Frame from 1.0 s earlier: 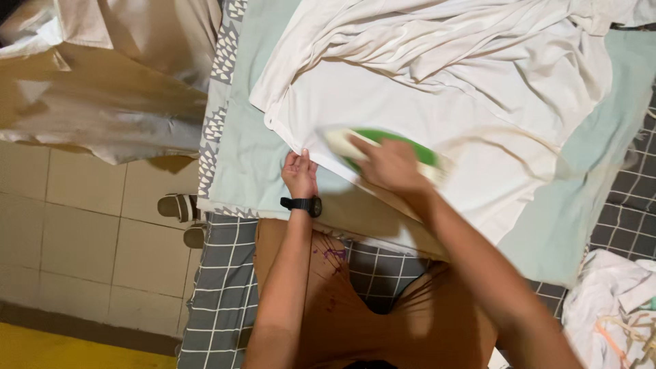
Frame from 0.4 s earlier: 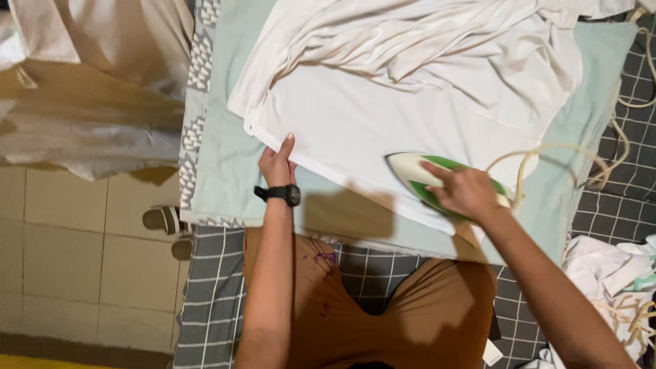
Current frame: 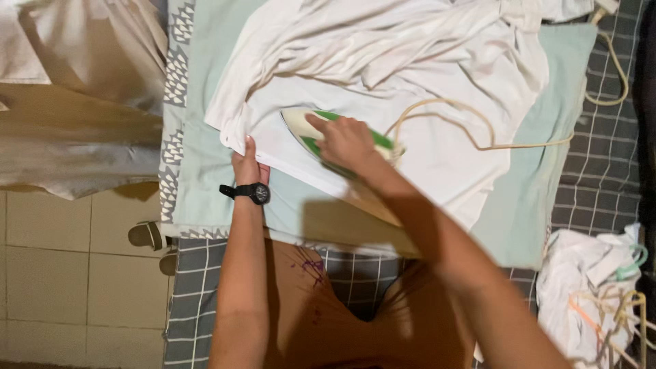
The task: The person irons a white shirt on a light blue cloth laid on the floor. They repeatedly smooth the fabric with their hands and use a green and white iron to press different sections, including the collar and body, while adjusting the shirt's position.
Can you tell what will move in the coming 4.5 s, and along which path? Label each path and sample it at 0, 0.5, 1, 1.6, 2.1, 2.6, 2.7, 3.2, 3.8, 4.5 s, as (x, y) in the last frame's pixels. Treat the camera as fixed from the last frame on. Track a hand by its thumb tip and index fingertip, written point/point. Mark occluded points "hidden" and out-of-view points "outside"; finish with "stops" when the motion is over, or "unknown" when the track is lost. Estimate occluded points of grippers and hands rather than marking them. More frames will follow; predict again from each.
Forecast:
green and white iron: (340, 140) (414, 170) (411, 168) (403, 144) (339, 139) (428, 180) (434, 183) (497, 242) (459, 159) (352, 137)
white shirt: (384, 92) (392, 101) (384, 98) (387, 103) (400, 97) (382, 74) (382, 74) (382, 74) (414, 61) (422, 71)
left hand: (250, 136)/(251, 127) (249, 138)/(252, 129) (246, 136)/(251, 126) (246, 135)/(253, 125) (249, 134)/(253, 123) (362, 201)/(373, 182) (427, 236)/(433, 208) (472, 270)/(494, 247) (238, 74)/(200, 62) (238, 85)/(238, 82)
right hand: (325, 144)/(312, 117) (389, 178)/(385, 149) (387, 169)/(384, 139) (388, 142)/(387, 113) (322, 151)/(308, 123) (427, 156)/(420, 134) (442, 156)/(434, 131) (508, 215)/(494, 176) (439, 164)/(435, 127) (327, 135)/(318, 107)

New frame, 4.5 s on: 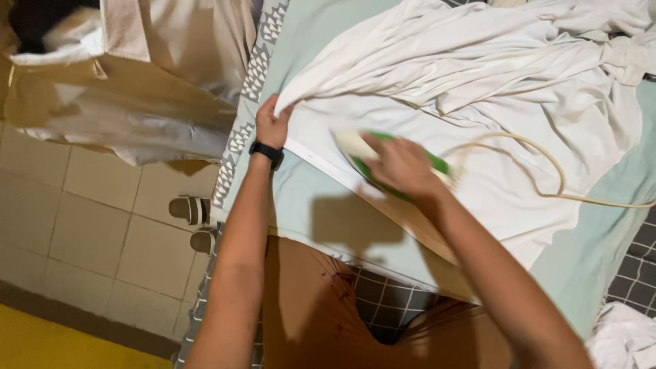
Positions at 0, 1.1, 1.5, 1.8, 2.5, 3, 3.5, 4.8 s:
green and white iron: (394, 165) (424, 177) (404, 158) (423, 160) (440, 173) (440, 174) (369, 146) (511, 258)
white shirt: (466, 113) (479, 110) (477, 109) (485, 114) (474, 100) (448, 113) (430, 130) (426, 160)
left hand: (293, 103)/(294, 100) (304, 99)/(303, 98) (347, 74)/(332, 51) (343, 45)/(338, 33) (332, 40)/(330, 28) (299, 101)/(289, 90) (265, 140)/(256, 135) (428, 271)/(425, 263)
right hand: (370, 160)/(366, 133) (400, 179)/(399, 150) (382, 157)/(382, 129) (397, 153)/(402, 128) (419, 168)/(423, 142) (419, 173)/(417, 144) (349, 152)/(343, 126) (502, 252)/(503, 219)

